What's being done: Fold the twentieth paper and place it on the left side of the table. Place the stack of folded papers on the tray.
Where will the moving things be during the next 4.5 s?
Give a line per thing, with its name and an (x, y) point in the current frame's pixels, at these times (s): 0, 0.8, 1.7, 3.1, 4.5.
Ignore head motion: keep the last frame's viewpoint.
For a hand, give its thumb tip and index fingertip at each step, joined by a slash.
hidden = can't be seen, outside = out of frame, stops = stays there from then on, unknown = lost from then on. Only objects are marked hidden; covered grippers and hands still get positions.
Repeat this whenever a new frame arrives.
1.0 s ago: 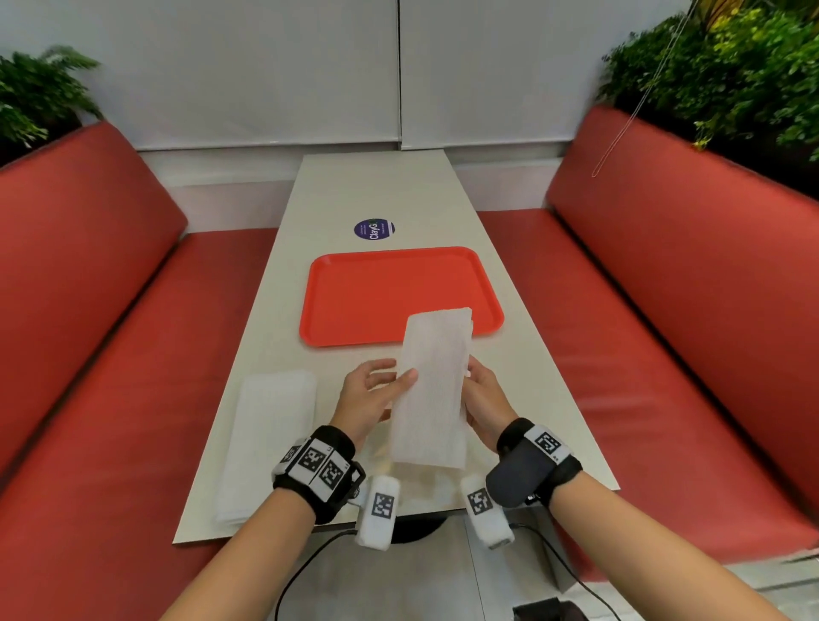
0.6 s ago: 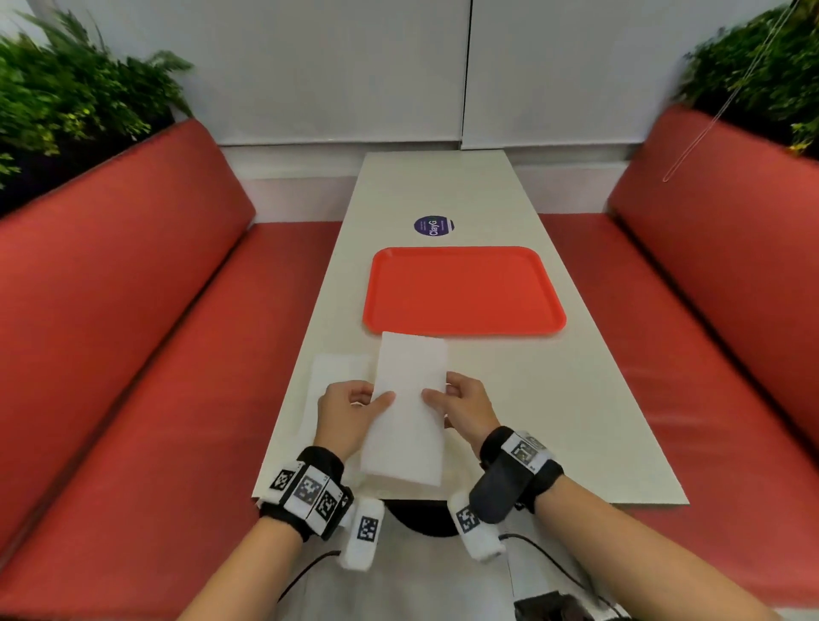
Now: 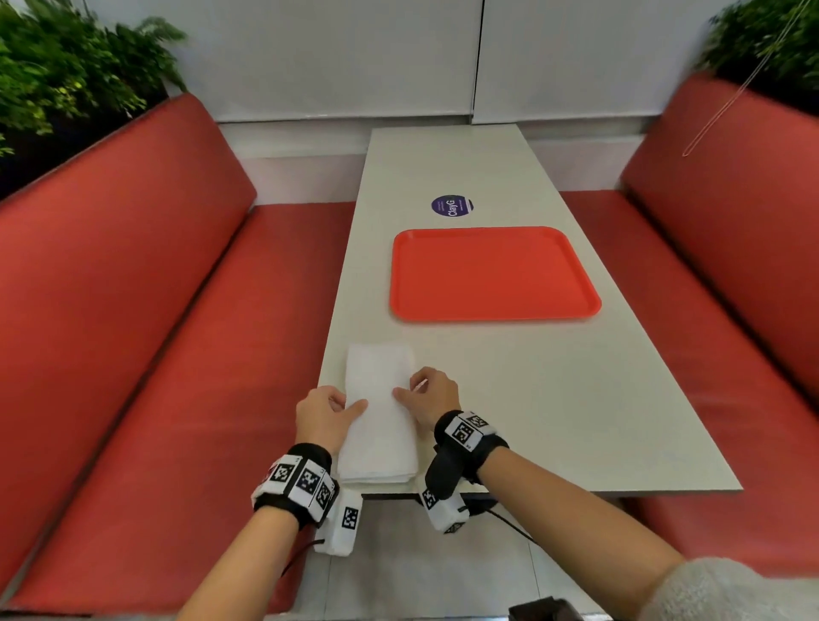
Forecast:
stack of folded white papers: (379, 417) (382, 406) (397, 391) (432, 273) (432, 281)
left hand: (365, 400)/(348, 403) (368, 401)/(353, 400) (395, 375)/(391, 367) (419, 265)/(414, 259) (396, 401)/(367, 407)
right hand: (394, 388)/(409, 388) (408, 401)/(417, 394) (422, 369)/(426, 381) (441, 276)/(453, 282) (405, 411)/(398, 398)

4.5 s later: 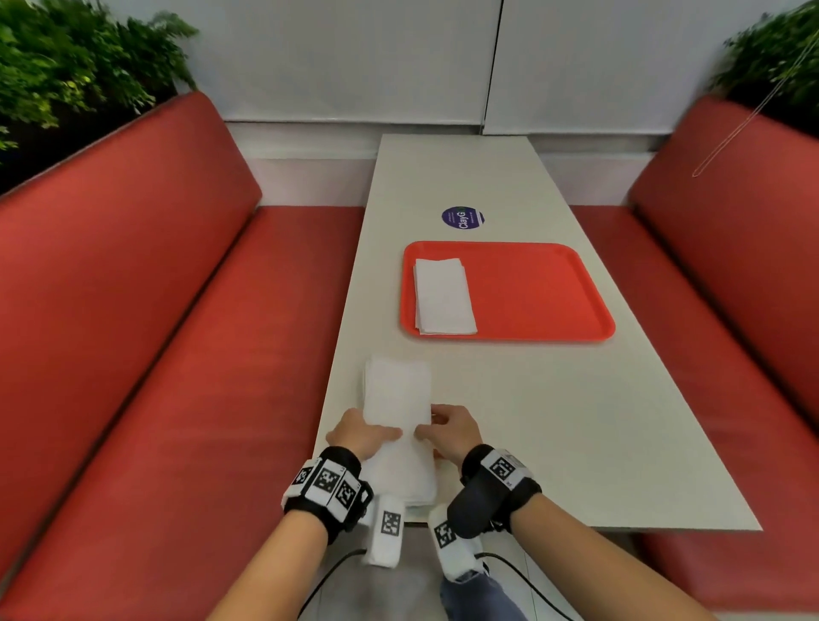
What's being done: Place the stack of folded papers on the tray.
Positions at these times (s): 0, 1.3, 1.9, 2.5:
stack of folded white papers: (398, 426) (506, 280) (498, 292) (498, 292)
left hand: (408, 425)/(376, 427) (473, 284)/(454, 261) (443, 302)/(446, 277) (464, 308)/(458, 284)
right hand: (417, 435)/(410, 420) (513, 280)/(517, 277) (492, 305)/(511, 278) (484, 300)/(480, 277)

